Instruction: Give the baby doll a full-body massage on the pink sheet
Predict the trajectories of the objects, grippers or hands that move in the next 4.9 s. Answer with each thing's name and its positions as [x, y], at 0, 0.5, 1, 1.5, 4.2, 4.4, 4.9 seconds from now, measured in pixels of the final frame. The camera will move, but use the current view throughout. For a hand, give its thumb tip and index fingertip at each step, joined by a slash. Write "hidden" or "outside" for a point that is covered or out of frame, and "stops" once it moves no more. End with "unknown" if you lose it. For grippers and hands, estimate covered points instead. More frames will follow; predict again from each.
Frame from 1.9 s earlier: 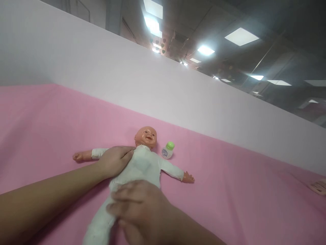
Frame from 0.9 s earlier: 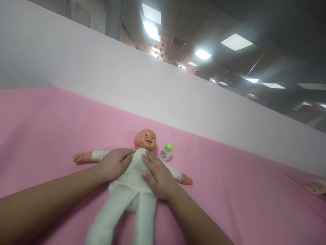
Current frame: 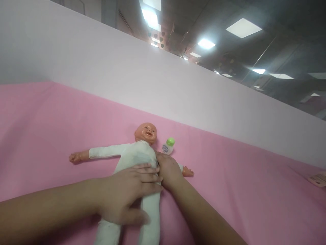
left hand: [148, 229]/[169, 195] [138, 155]/[142, 148] [135, 150]/[141, 150] [137, 152]/[141, 153] [104, 135]/[105, 132] [107, 136]/[106, 133] [105, 133]/[105, 133]
right hand: [157, 165]/[152, 152] [159, 165]/[152, 152] [123, 215]/[110, 197] [142, 170]/[140, 154] [186, 159]/[186, 158] [186, 161]/[187, 158] [186, 156]/[186, 163]

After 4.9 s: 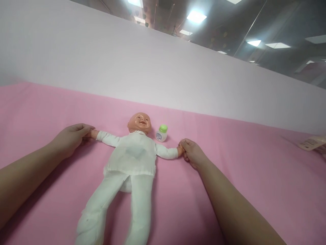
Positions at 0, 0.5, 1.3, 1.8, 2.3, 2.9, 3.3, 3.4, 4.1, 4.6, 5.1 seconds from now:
right hand: [180, 140]/[180, 147] [181, 145]/[179, 142] [180, 142]/[178, 143] [177, 149]/[178, 148] [179, 141]/[178, 149] [179, 150]/[179, 149] [182, 141]/[182, 149] [183, 142]/[181, 147] [179, 145]/[183, 151] [181, 146]/[181, 146] [178, 147]/[183, 151]

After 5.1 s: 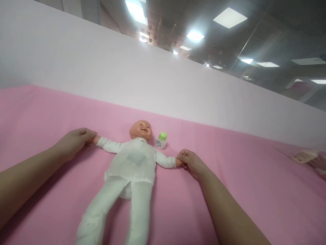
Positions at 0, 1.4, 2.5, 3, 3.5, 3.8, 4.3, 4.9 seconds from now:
left hand: [98, 134]/[95, 137] [121, 156]/[125, 146] unknown
right hand: [177, 155]/[181, 159] [160, 161]/[158, 148] [175, 146]/[178, 145] [163, 160]/[167, 141] [153, 171]/[147, 162] [172, 150]/[179, 143] [174, 151]/[181, 141] [155, 168]/[147, 158]

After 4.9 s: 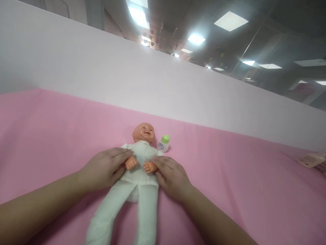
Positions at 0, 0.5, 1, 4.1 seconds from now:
left hand: [125, 165]/[134, 155] [108, 140]/[108, 140] [119, 144]/[119, 145] [118, 143]/[118, 140]
right hand: [159, 171]/[151, 161] [180, 149]/[182, 147] [171, 157]/[179, 142] [178, 150]/[182, 144]

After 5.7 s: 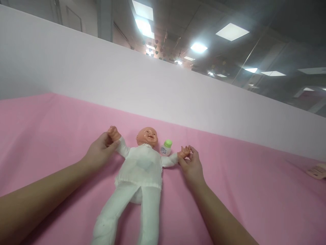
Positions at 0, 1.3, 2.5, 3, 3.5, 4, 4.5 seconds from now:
baby doll in white outfit: [141, 173] [140, 172] [148, 174] stops
left hand: [122, 143]/[119, 140] [108, 142]/[105, 142] unknown
right hand: [178, 158]/[187, 148] [180, 156]/[189, 150] [174, 156]/[180, 145] [161, 165]/[159, 153] [184, 155]/[187, 155] [180, 152]/[182, 146] [160, 166]/[156, 153]

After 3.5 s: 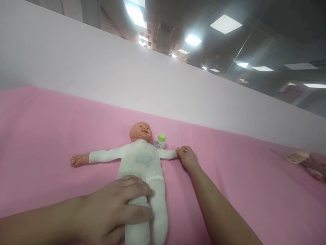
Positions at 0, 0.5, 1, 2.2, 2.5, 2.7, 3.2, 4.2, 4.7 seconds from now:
left hand: [131, 228]/[158, 222] [121, 167]/[137, 156] [123, 167]/[140, 156] [124, 164]/[136, 153] [131, 161]/[137, 152] [128, 166]/[138, 154] [126, 206]/[152, 201] [130, 163]/[137, 155] [126, 185]/[146, 179]
right hand: [178, 149]/[181, 148] [174, 146]/[176, 140] [155, 160]/[151, 147] [163, 154]/[160, 142] [158, 158]/[152, 148] [162, 154]/[158, 143] [176, 148]/[181, 144] [160, 157]/[153, 148] [169, 150]/[176, 139]

